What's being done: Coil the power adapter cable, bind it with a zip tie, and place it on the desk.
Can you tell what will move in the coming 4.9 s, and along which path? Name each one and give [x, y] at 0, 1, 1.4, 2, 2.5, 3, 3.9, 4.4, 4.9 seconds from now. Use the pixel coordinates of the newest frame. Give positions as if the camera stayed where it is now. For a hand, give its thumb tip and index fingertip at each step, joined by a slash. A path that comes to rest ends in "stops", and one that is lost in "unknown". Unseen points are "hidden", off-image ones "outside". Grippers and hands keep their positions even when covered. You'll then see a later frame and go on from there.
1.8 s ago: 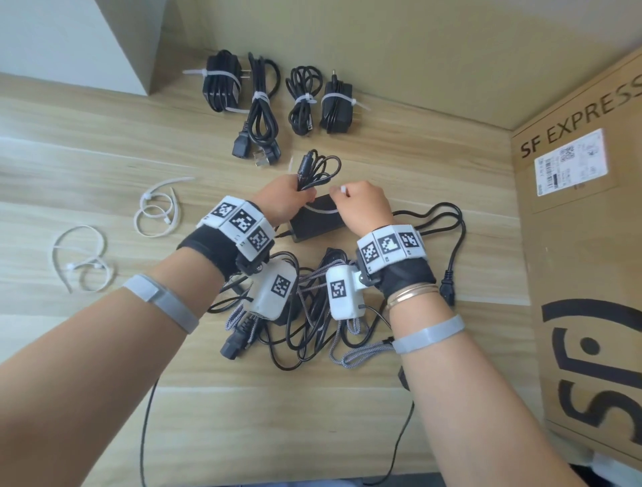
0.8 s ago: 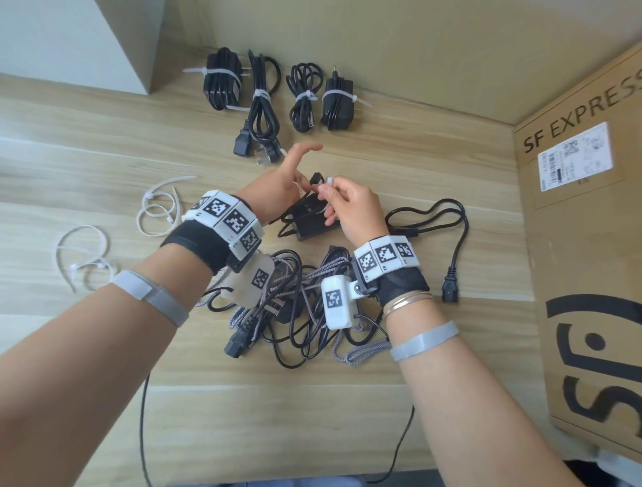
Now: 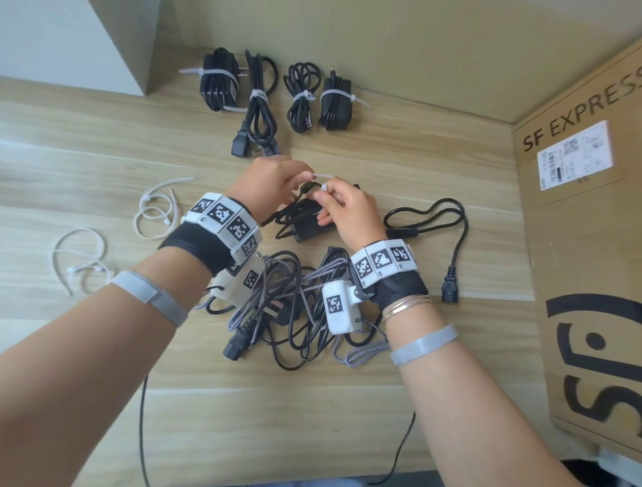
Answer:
black power adapter brick with cable: [311, 218] [311, 218] [310, 219] [311, 218] [311, 218] [312, 219] [311, 221] [314, 217] [325, 216]
white zip tie: [323, 183] [323, 186] [322, 187] [322, 186] [323, 186] [324, 186] [317, 193] [322, 198] [324, 202]
left hand: [307, 172]/[310, 176] [301, 176]/[300, 190] [302, 177]/[301, 191] [302, 176]/[299, 191] [300, 173]/[300, 188] [301, 177]/[299, 192] [323, 197]/[327, 189] [318, 194]/[319, 193] [317, 198]/[312, 197]
right hand: [317, 192]/[318, 201] [319, 186]/[322, 201] [321, 187]/[322, 200] [319, 188]/[320, 201] [320, 186]/[320, 199] [322, 185]/[322, 197] [323, 186]/[327, 200] [343, 202]/[352, 217] [342, 213]/[336, 224]

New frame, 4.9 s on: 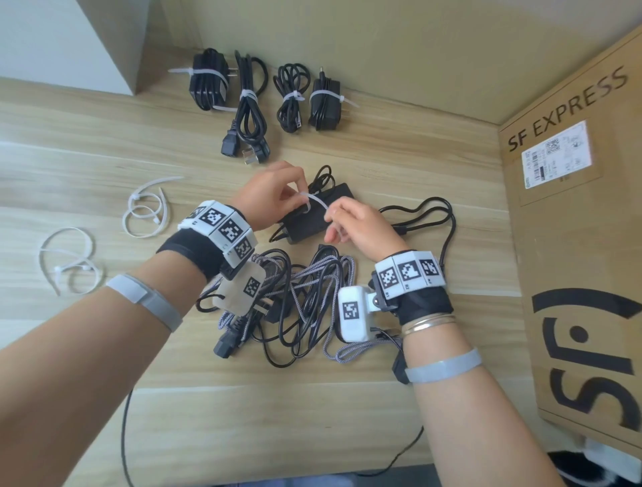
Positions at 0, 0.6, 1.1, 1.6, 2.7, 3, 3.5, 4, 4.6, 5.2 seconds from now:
black power adapter brick with cable: [315, 214] [310, 218] [312, 216] [314, 219] [322, 212] [328, 212] [335, 211] [326, 215] stops
white zip tie: [314, 200] [314, 208] [318, 204] [320, 211] [321, 210] [326, 221] [326, 222] [326, 216] [321, 206] [326, 209]
left hand: [307, 196]/[302, 195] [309, 213]/[305, 212] [309, 208]/[305, 209] [305, 212]/[302, 212] [312, 215]/[314, 207] [314, 210]/[327, 203] [317, 216]/[345, 213] [310, 206]/[311, 207] [312, 197]/[314, 205] [318, 199]/[320, 198]
right hand: [332, 210]/[326, 221] [323, 178]/[327, 183] [344, 192]/[338, 187] [353, 197]/[346, 191] [315, 187]/[324, 220] [331, 205]/[343, 236] [330, 207]/[338, 228] [333, 197]/[333, 207] [325, 191]/[324, 199] [325, 194]/[329, 206]

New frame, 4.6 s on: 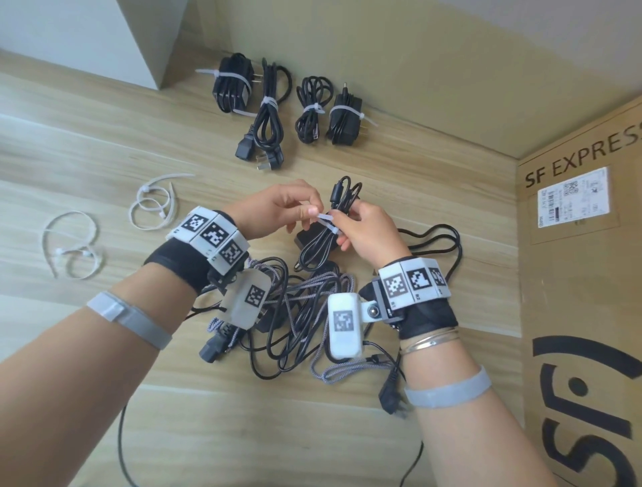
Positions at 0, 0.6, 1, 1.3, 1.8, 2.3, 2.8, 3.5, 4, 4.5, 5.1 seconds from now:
black power adapter brick with cable: [324, 228] [327, 229] [325, 228] [324, 228] [324, 228] [323, 230] [324, 228] [326, 226] [337, 224] [354, 211] [408, 151]
white zip tie: [326, 221] [333, 224] [330, 226] [329, 225] [326, 222] [327, 225] [328, 228] [330, 233] [336, 234] [360, 223] [409, 155]
left hand: [318, 211]/[320, 220] [324, 213]/[326, 213] [323, 207]/[327, 214] [321, 208]/[323, 214] [321, 204]/[325, 211] [323, 206]/[328, 214] [326, 220]/[326, 199] [329, 222]/[324, 202] [340, 226]/[327, 218] [361, 213]/[335, 208] [408, 150]/[386, 155]
right hand: [332, 207]/[330, 215] [332, 209]/[335, 222] [323, 205]/[330, 220] [323, 204]/[329, 221] [324, 204]/[329, 221] [320, 203]/[327, 223] [330, 206]/[335, 224] [336, 202]/[344, 219] [348, 196]/[357, 227] [369, 179]/[362, 225] [412, 131]/[403, 149]

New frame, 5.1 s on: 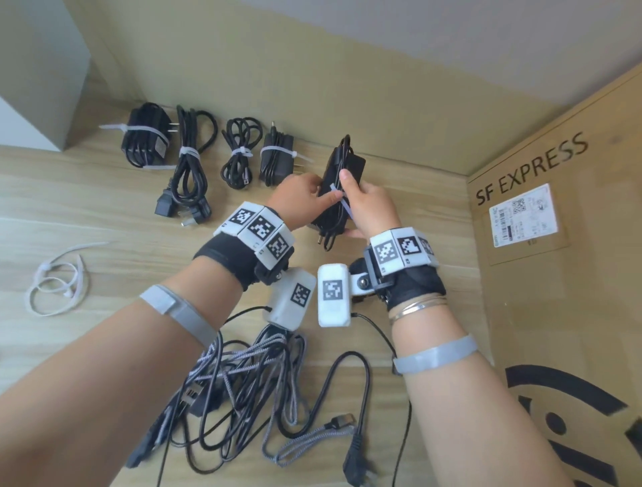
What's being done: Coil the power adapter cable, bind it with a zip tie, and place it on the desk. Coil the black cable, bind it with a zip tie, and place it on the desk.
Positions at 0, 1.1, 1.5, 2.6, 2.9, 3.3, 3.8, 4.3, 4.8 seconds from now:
black power adapter brick with cable: [338, 193] [322, 172] stops
white zip tie: [340, 197] [322, 170] stops
black power cord: [389, 280] [389, 280] [389, 280] [387, 284] [385, 286] [373, 271] [330, 259] [317, 249] [319, 259]
left hand: [341, 190]/[322, 194] [310, 185]/[318, 170] [310, 186]/[311, 172] [337, 277]/[344, 267] [333, 295]/[338, 277] [356, 296]/[341, 298] [319, 286]/[314, 285] [312, 269]/[320, 268] [323, 276]/[311, 275]
right hand: [342, 170]/[336, 188] [327, 156]/[322, 173] [339, 169]/[340, 202] [359, 303]/[343, 286] [355, 314]/[336, 291] [355, 299]/[331, 280] [341, 281]/[344, 261] [339, 289]/[316, 262] [321, 272]/[329, 266]

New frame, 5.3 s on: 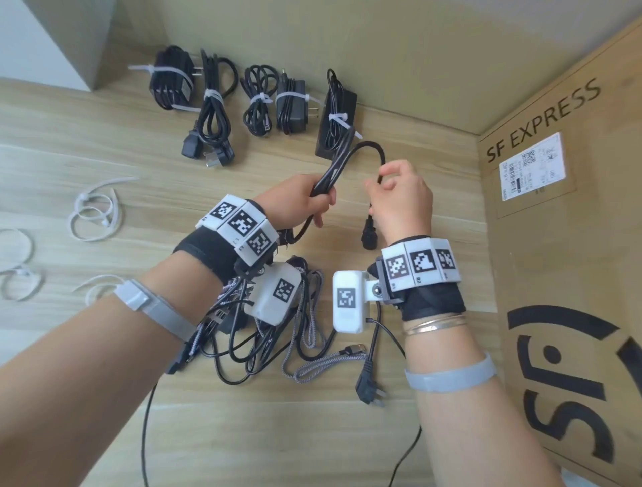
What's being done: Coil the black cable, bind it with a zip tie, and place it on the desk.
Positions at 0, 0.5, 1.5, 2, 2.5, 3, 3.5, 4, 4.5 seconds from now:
black power cord: [329, 183] [310, 170] [130, 169] [96, 187] [114, 177] [182, 193] [200, 196] [228, 196] [235, 206]
white zip tie: [98, 286] [98, 286] hidden hidden [183, 229] [214, 213] [234, 214] [225, 186] [241, 167]
left hand: [326, 199]/[334, 203] [333, 186]/[318, 186] [150, 164]/[140, 186] [121, 183]/[106, 202] [137, 171]/[127, 198] [205, 186]/[188, 211] [225, 189]/[219, 213] [238, 203]/[224, 191] [233, 189]/[233, 208]
right hand: [369, 176]/[374, 170] [327, 153]/[331, 175] [157, 220]/[154, 224] [110, 278]/[123, 276] [185, 209]/[185, 215] [229, 193]/[220, 194] [248, 211]/[251, 206] [229, 204]/[230, 202] [250, 181]/[249, 184]

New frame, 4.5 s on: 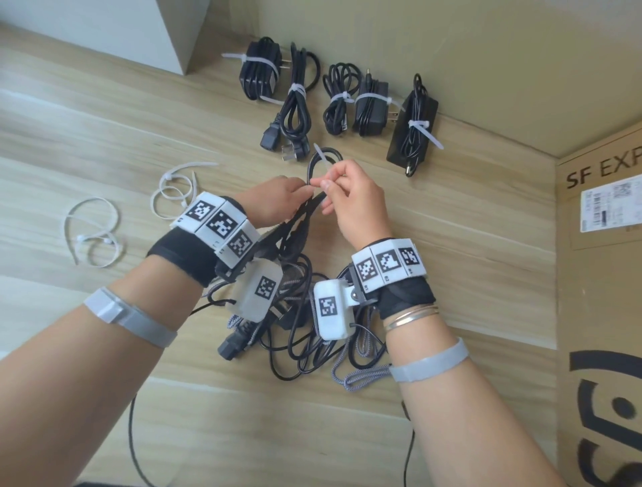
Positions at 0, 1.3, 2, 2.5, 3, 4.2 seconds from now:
white zip tie: [320, 166] [310, 180] [304, 175] stops
left hand: [309, 187]/[302, 205] [298, 182]/[301, 192] [292, 175]/[295, 184] [293, 175]/[296, 185] [293, 176]/[295, 186] [293, 174]/[301, 179]
right hand: [328, 180]/[329, 184] [326, 183]/[327, 188] [327, 189]/[321, 194] [328, 190]/[322, 194] [328, 189]/[322, 194] [323, 186]/[316, 193]

